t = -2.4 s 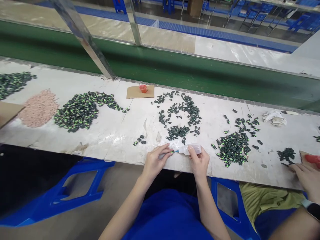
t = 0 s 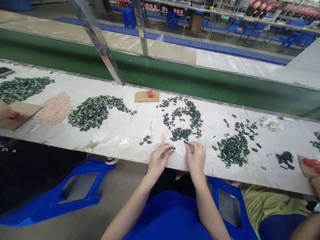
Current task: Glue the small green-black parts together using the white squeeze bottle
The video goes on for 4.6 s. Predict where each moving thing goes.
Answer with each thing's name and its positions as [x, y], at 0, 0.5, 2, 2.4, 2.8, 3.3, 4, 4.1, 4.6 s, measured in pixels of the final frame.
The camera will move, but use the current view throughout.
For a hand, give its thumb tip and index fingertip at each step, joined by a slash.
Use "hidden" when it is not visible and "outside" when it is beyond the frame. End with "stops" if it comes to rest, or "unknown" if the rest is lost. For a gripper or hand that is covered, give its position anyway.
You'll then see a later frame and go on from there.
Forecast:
small green-black part: [174, 148] [176, 148] [184, 159] [184, 158] [182, 161] [183, 161] [184, 164] [183, 164] hidden
small black part: [186, 142] [182, 143] [185, 158] [185, 157] [183, 160] [184, 161] [184, 164] [184, 163] hidden
left hand: [171, 149]/[174, 148] [173, 148]/[177, 146] [180, 156]/[187, 158] [178, 156]/[185, 158] [175, 157]/[185, 160] [179, 158]/[184, 159] [178, 159]/[184, 163] [179, 161]/[185, 164] [150, 141]/[155, 140]
right hand: [188, 144]/[186, 145] [183, 147]/[182, 145] [185, 161]/[187, 158] [183, 161]/[187, 160] [181, 162]/[190, 155] [185, 162]/[189, 152] [183, 165]/[194, 158] [183, 166]/[192, 159] [226, 151]/[227, 151]

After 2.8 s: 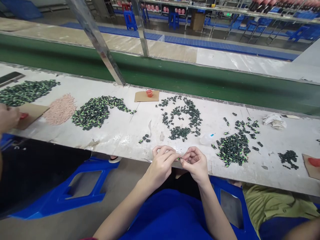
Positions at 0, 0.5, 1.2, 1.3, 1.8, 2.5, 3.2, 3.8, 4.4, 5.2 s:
white squeeze bottle with blue nozzle: [206, 140] [206, 140] [206, 140] [206, 140] [206, 140] [212, 145] [195, 150] [194, 150] [195, 150] [205, 144]
small green-black part: [148, 141] [148, 141] [148, 141] [148, 141] hidden hidden [177, 152] stops
left hand: [172, 155]/[182, 158] [176, 156]/[181, 157] [176, 157]/[182, 161] [177, 159]/[183, 162] [149, 139]/[154, 139] [177, 152]/[181, 152] [176, 153]/[177, 152] [176, 153]/[176, 153] [175, 153]/[176, 153] [176, 153]/[177, 150]
right hand: [178, 160]/[187, 153] [182, 160]/[187, 151] [180, 163]/[192, 156] [181, 164]/[190, 158] [224, 149]/[226, 149] [209, 148]/[212, 146] [195, 146]/[195, 153] [194, 146]/[193, 152] [195, 146]/[194, 152] [205, 146]/[209, 148]

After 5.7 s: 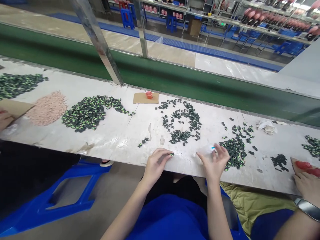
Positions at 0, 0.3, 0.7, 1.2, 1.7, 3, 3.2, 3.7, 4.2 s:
small green-black part: [172, 154] [160, 152] [160, 152] [172, 150] [179, 151] [181, 159] [182, 159] [180, 162] [208, 164]
small black part: hidden hidden hidden [179, 149] [181, 150] [183, 158] [183, 158] [181, 161] [209, 164]
left hand: [169, 155]/[172, 154] [157, 153]/[159, 152] [158, 154]/[159, 152] [169, 152]/[173, 149] [176, 152]/[181, 150] [176, 157]/[184, 157] [176, 157]/[184, 157] [174, 159]/[181, 161] [168, 153]/[173, 145]
right hand: [201, 153]/[220, 150] [187, 151]/[175, 149] [172, 140]/[169, 142] [181, 149]/[180, 147] [183, 151]/[179, 148] [183, 160]/[183, 159] [183, 161]/[183, 157] [179, 162]/[183, 152] [210, 167]/[209, 163]

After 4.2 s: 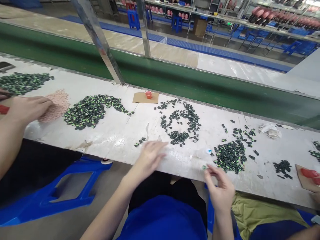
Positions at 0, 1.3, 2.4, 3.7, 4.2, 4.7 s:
white squeeze bottle with blue nozzle: [202, 154] [202, 158] [189, 158] [192, 159] [201, 148] [200, 149]
small green-black part: [137, 145] [170, 158] [171, 157] [171, 158] [171, 157] [165, 152]
left hand: [163, 154]/[169, 146] [169, 158]/[173, 155] [170, 158]/[170, 156] [170, 158]/[170, 157] [170, 158]/[171, 155] [163, 152]/[165, 150]
right hand: [206, 171]/[205, 166] [202, 156]/[199, 157] [187, 154]/[188, 158] [192, 155]/[194, 160] [195, 150]/[209, 148] [171, 145]/[169, 143]

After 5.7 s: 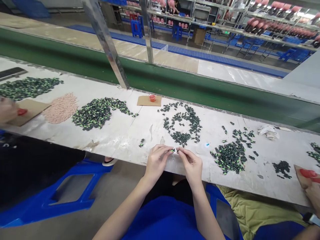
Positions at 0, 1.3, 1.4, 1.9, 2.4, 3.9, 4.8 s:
white squeeze bottle with blue nozzle: [202, 148] [202, 148] [202, 148] [202, 148] [202, 148] [195, 156] [192, 158]
small green-black part: [173, 151] [178, 158] [178, 159] [181, 162] [184, 168] hidden hidden
small black part: [178, 150] [179, 157] [180, 158] [182, 162] [185, 167] hidden hidden
small green-black part: [141, 145] [141, 145] [141, 145] [141, 145] [141, 145] [174, 158] [175, 158]
left hand: [171, 151]/[173, 149] [173, 155]/[180, 156] [174, 156]/[181, 158] [177, 157]/[182, 161] [177, 164]/[185, 164] [171, 159]/[173, 156] [173, 159]/[173, 158]
right hand: [179, 152]/[177, 149] [178, 159]/[179, 154] [179, 160]/[180, 153] [182, 163]/[184, 155] [186, 168]/[185, 164] [196, 153]/[194, 155] [193, 154]/[192, 160]

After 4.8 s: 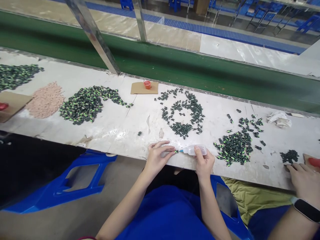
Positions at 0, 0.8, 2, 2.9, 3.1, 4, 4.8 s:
white squeeze bottle with blue nozzle: [194, 151] [195, 151] [210, 140] stops
small green-black part: [177, 151] [177, 152] [176, 152] [176, 152] [177, 151] [182, 153] [189, 161]
small black part: hidden hidden hidden [181, 144] [182, 148] [184, 153] [190, 160]
left hand: [174, 152]/[175, 151] [174, 152]/[174, 151] [179, 146]/[178, 145] [176, 143]/[178, 145] [174, 151]/[176, 150] [175, 151]/[182, 153] [184, 159]/[191, 160]
right hand: [196, 147]/[194, 153] [196, 147]/[196, 154] [203, 140]/[215, 138] [183, 146]/[181, 146] [184, 149]/[181, 148] [185, 155]/[184, 154] [189, 162]/[190, 158]

